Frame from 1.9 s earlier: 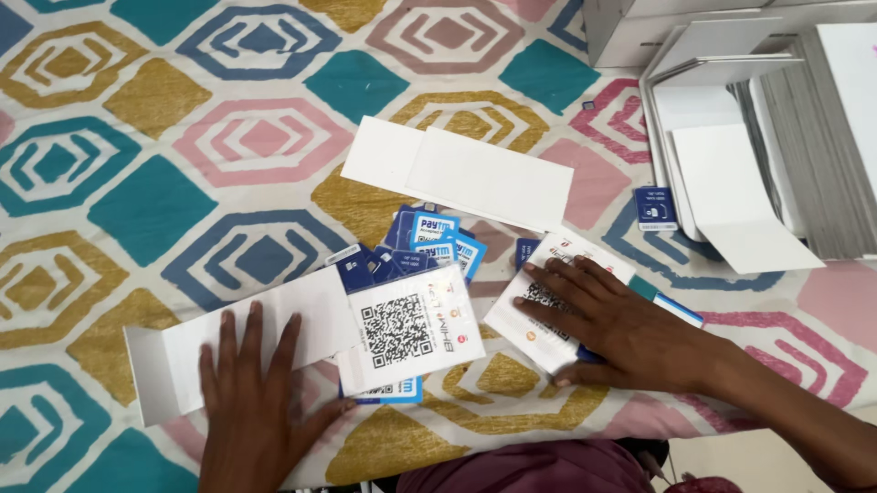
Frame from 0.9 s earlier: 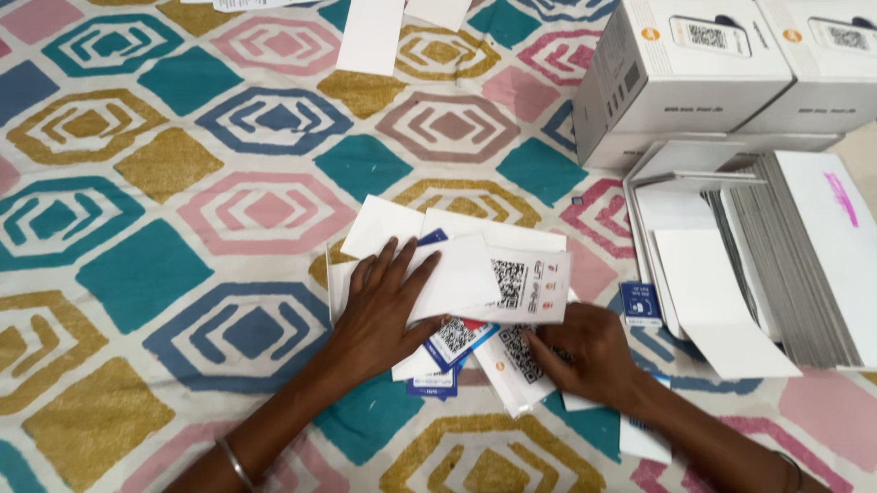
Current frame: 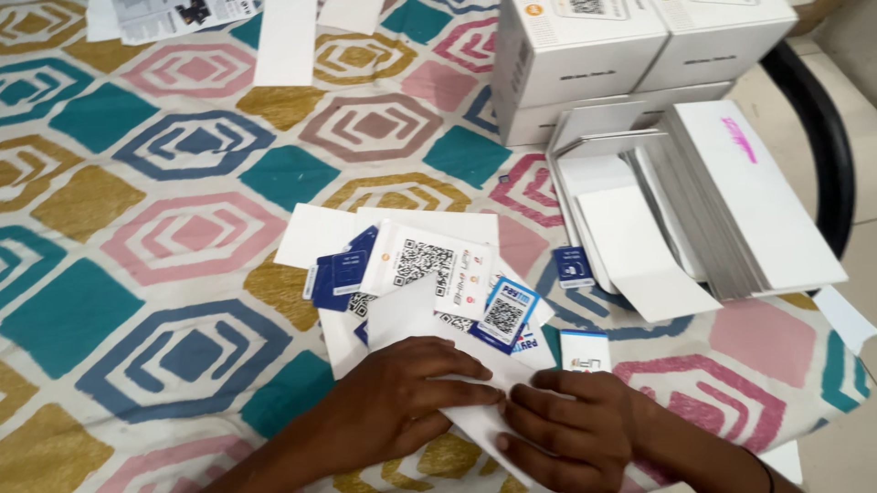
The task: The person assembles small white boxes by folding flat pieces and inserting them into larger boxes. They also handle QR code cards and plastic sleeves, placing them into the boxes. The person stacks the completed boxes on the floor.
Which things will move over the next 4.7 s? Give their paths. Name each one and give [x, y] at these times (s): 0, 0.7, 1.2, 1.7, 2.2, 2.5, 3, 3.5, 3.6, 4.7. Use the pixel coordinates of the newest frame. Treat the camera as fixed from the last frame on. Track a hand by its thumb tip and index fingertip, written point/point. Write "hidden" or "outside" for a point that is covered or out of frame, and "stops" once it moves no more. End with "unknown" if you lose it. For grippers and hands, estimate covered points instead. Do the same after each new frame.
folded white cardboard insert: [445, 370] [627, 223] [623, 225] [620, 224] [621, 222] [618, 221] [627, 228] stops
BHIM UPI QR card: [432, 270] [432, 270] [432, 270] [432, 270] [432, 270] [432, 270] [432, 265] [420, 266] [416, 282] [300, 228]
left hand: [450, 424]/[496, 396] [593, 323]/[619, 277] [593, 318]/[609, 282] [587, 305]/[604, 270] [578, 286]/[582, 241] [580, 289]/[586, 247] [447, 352]/[451, 306] [413, 338]/[407, 290] [414, 338]/[405, 283] [253, 240]/[214, 193]
right hand: [532, 440]/[522, 431] [675, 270]/[650, 240] [642, 289]/[620, 235] [630, 279]/[613, 228] [630, 269]/[630, 217] [624, 273]/[620, 219] [499, 372]/[461, 296] [432, 295]/[427, 240] [427, 308]/[415, 254] [465, 257]/[462, 216]

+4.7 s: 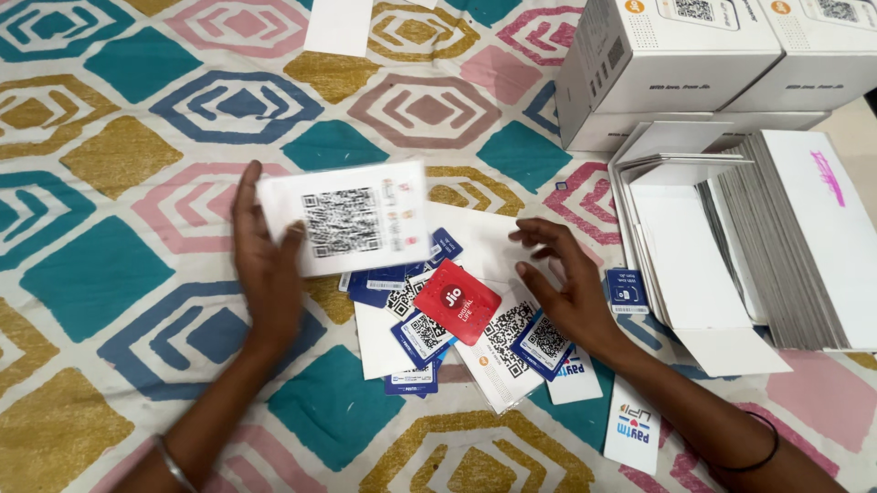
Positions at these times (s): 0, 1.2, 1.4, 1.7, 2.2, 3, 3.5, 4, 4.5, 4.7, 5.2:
BHIM UPI QR card: [344, 219] [522, 327] [612, 317] [694, 260] [680, 231] stops
short white cardboard sheet: [473, 233] [473, 233] [473, 233] [473, 233] [473, 233] [473, 233] [473, 233] [473, 233] [454, 255] [459, 248] [424, 237]
BHIM UPI QR card in plastic sleeve: [504, 349] [504, 349] [504, 349] [504, 349] [504, 349] [504, 349] [538, 306] [542, 310] [508, 324] [495, 330] [462, 345]
white Paytm UPI card: [634, 427] [634, 427] [634, 427] [634, 427] [634, 427] [644, 428] [529, 377] [518, 382] [508, 388] stops
red Jio sleeve: [456, 301] [456, 301] [456, 301] [456, 301] [456, 301] [453, 296] [394, 323] [390, 316] [388, 318] [366, 297] [348, 252]
bunch of blue SIM cards: [384, 281] [384, 281] [384, 281] [384, 281] [384, 281] [384, 281] [384, 281] [384, 281] [384, 281] [384, 281] [281, 216]
blue Paytm QR card: [423, 333] [423, 333] [423, 333] [423, 333] [423, 333] [423, 333] hidden hidden hidden hidden [356, 284]
blue Paytm QR card: [545, 341] [545, 341] [545, 341] [545, 341] [545, 341] [545, 341] [495, 350] [487, 344] [486, 353] stops
left hand: [300, 230]/[262, 174] [479, 271]/[492, 255] [549, 250]/[557, 236] [633, 253]/[631, 205] [653, 285]/[654, 225] [563, 332]/[579, 274] [477, 389]/[478, 329] [474, 382]/[476, 329] [478, 377]/[473, 328] [466, 358]/[452, 302] [382, 267]/[352, 210]
right hand: [519, 271]/[522, 227] [606, 405]/[587, 385] [672, 386]/[667, 367] [745, 328]/[733, 295] [714, 302]/[697, 266] [640, 433]/[608, 368] [518, 394]/[517, 314] [505, 413]/[487, 333] [487, 312]/[498, 263] [465, 300]/[479, 229] [464, 295]/[478, 228]

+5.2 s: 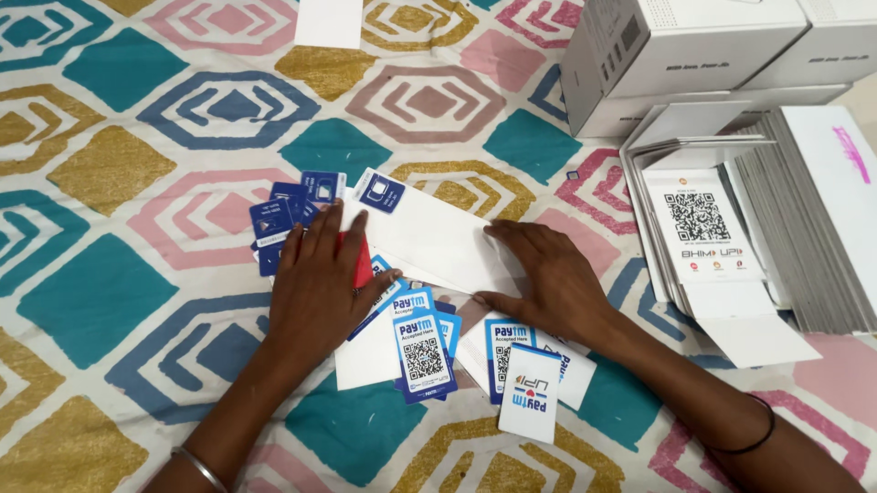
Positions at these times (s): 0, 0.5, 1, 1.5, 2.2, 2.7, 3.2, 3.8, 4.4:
short white cardboard sheet: [438, 240] [434, 239] [432, 230] [421, 239] [444, 259] [685, 283] outside outside outside
blue Paytm QR card: [373, 299] [399, 311] [402, 330] stops
left hand: [395, 274]/[361, 214] [397, 273]/[363, 215] [386, 260]/[349, 200] [364, 242]/[330, 191] [342, 239]/[349, 223] [537, 235]/[533, 191] [839, 270]/[872, 208] outside outside
right hand: [483, 300]/[496, 227] [479, 301]/[488, 232] [480, 303]/[483, 238] [499, 295]/[476, 256] [497, 326]/[500, 240] [730, 398]/[763, 314] outside outside outside

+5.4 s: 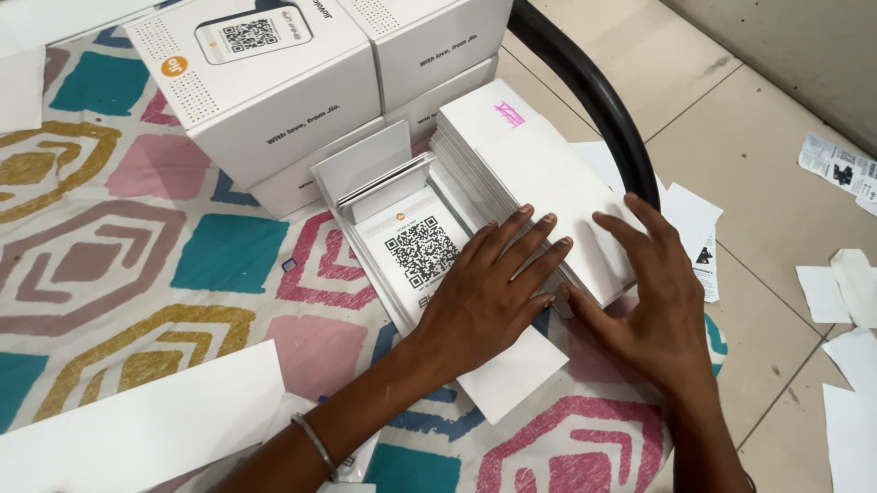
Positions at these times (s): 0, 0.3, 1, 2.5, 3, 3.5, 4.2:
short white cardboard sheet: [559, 205] [561, 205] [578, 217] [538, 221] [538, 221] [538, 221] hidden
long white cardboard sheet: [137, 425] [137, 425] [137, 425] [201, 398] [214, 392] [228, 360] [586, 174]
left hand: [551, 300]/[565, 242] [548, 302]/[567, 243] [543, 194]/[603, 177] outside/[128, 435] outside/[134, 401] outside/[138, 424] [502, 268]/[506, 208]
right hand: [568, 289]/[600, 218] [567, 279]/[604, 210] [566, 270]/[594, 211] [262, 472]/[210, 401] [248, 483]/[200, 385] [360, 461]/[303, 391] [617, 286]/[668, 243]

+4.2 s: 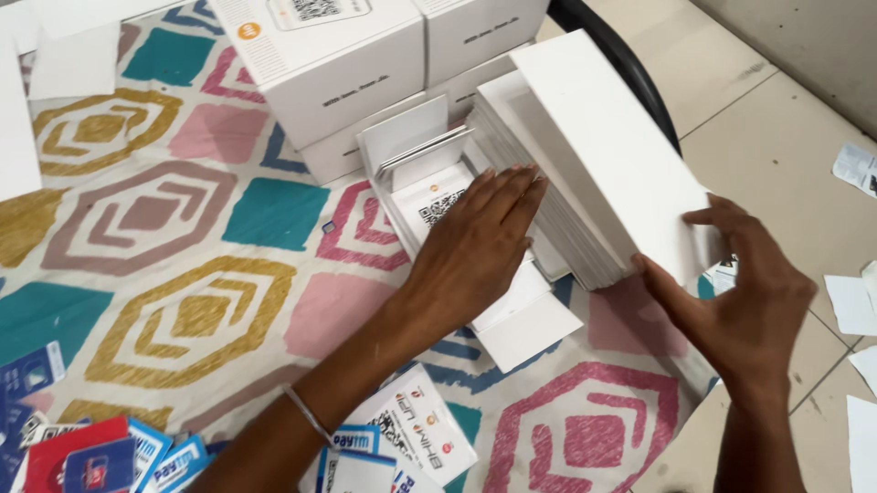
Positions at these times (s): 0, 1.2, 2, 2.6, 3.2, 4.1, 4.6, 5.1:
long white cardboard sheet: [617, 157] [579, 161] [580, 168] [552, 149] stops
long white cardboard sheet: [14, 116] [14, 116] [14, 116] [14, 116] [14, 116] [14, 116] [28, 157] [127, 330]
bunch of blue SIM cards: [16, 411] [16, 411] [16, 411] [16, 411] [1, 405] [193, 470] stops
small stack of blue Paytm QR cards: [164, 466] [164, 466] [164, 466] [164, 466] outside outside stops
left hand: [530, 235]/[537, 176] [581, 256]/[543, 177] [597, 293]/[574, 199] [351, 451]/[338, 354] [33, 422]/outside [106, 241]/[38, 204] [90, 232]/[52, 199] [217, 465]/[210, 445]
right hand: [642, 260]/[696, 220] [602, 260]/[649, 206] [603, 262]/[642, 207] [430, 440]/[399, 363] outside/[117, 451] [99, 260]/[82, 229] [87, 264]/[71, 184] [226, 440]/[206, 414]

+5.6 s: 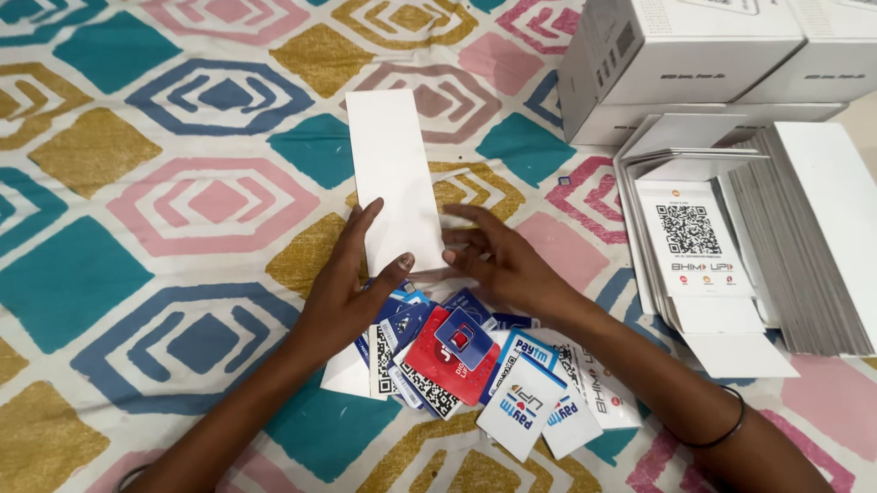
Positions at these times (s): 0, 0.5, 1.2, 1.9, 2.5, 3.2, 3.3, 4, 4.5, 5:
long white cardboard sheet: [395, 182] [412, 139] [485, 280] [723, 241] outside outside outside outside outside outside
left hand: [405, 263]/[380, 206] [401, 263]/[366, 198] [421, 337]/[429, 293] [633, 255]/[617, 210] outside [851, 168]/[770, 141] [854, 168]/[768, 140] outside/[793, 139] outside/[807, 147] [650, 342]/[661, 263]
right hand: [452, 257]/[449, 219] [493, 262]/[469, 223] [592, 366]/[607, 284] [754, 383]/[733, 420] [841, 375]/outside [838, 290]/outside [834, 293]/outside [822, 299]/outside [826, 297]/outside [705, 411]/[689, 306]

